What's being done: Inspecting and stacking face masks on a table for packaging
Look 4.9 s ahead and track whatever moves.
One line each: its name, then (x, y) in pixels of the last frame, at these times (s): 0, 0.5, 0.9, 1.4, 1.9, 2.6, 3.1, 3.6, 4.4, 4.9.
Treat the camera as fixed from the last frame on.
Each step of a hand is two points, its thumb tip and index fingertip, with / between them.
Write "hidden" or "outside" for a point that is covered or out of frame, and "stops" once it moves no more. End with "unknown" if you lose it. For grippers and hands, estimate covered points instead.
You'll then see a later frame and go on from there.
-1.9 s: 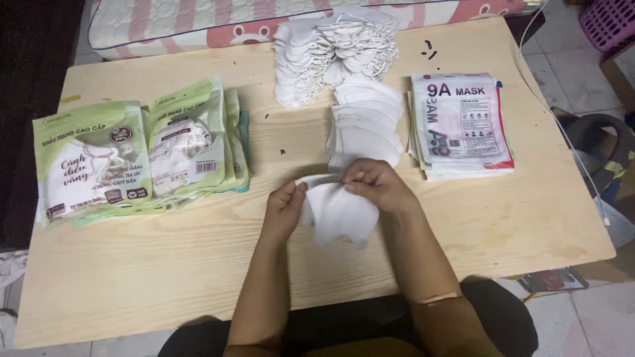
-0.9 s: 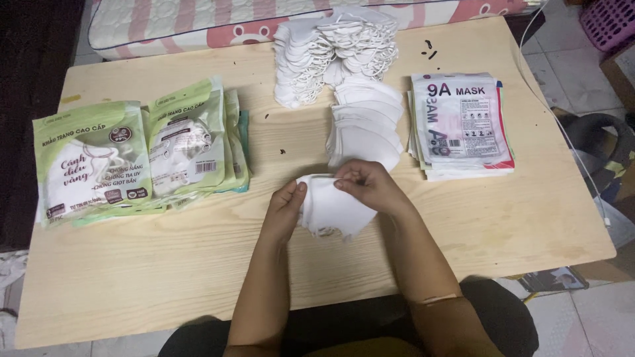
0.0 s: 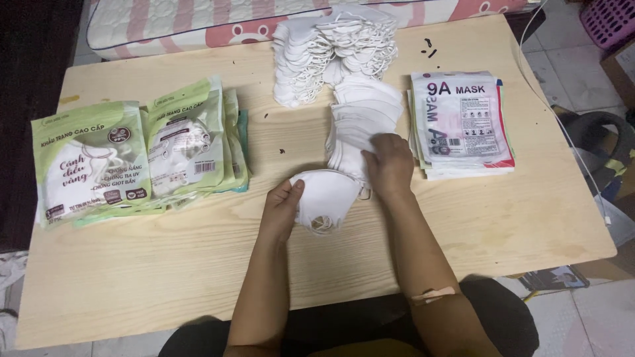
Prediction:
white folded face mask: (363, 151) (373, 151) (328, 197) hidden hidden hidden hidden hidden hidden hidden
white folded face mask: hidden hidden (367, 145) (364, 148) (370, 147) (328, 196) hidden hidden hidden hidden
white folded face mask: hidden hidden hidden hidden hidden (367, 143) (359, 154) (341, 192) hidden hidden
white folded face mask: hidden hidden hidden hidden hidden hidden hidden (364, 139) (360, 147) (356, 154)
right hand: (364, 153)/(371, 140) (382, 144)/(383, 139) (332, 181)/(332, 177) (365, 153)/(379, 129) (380, 142)/(390, 138) (332, 178)/(336, 170) (367, 145)/(371, 138) (349, 172)/(351, 159) (366, 156)/(374, 136) (367, 147)/(371, 140)

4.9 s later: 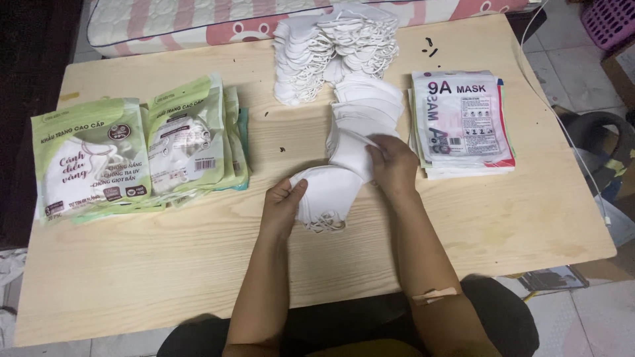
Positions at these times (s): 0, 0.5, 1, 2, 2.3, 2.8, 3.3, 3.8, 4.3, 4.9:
stack of white face masks: (326, 195) (324, 194) (320, 198) (328, 199) (329, 199) (327, 198) (324, 192) (309, 185) (320, 183) (317, 194)
white folded face mask: (357, 153) (369, 142) (335, 194) (332, 197) hidden hidden hidden hidden hidden hidden
white folded face mask: hidden hidden (366, 138) (366, 138) (366, 138) (366, 143) (328, 190) hidden hidden hidden
left hand: (305, 181)/(309, 176) (303, 180)/(307, 176) (301, 179)/(305, 172) (310, 182)/(313, 176) (310, 182)/(312, 176) (307, 181)/(309, 175) (303, 175)/(303, 169) (290, 174)/(285, 164) (284, 173)/(302, 180) (285, 179)/(307, 178)
right hand: (368, 145)/(372, 138) (398, 135)/(405, 135) (344, 171)/(347, 163) (339, 177)/(337, 168) (356, 146)/(362, 134) (391, 133)/(392, 132) (342, 175)/(345, 166) (331, 171)/(328, 154) (334, 203)/(339, 181) (327, 202)/(334, 181)

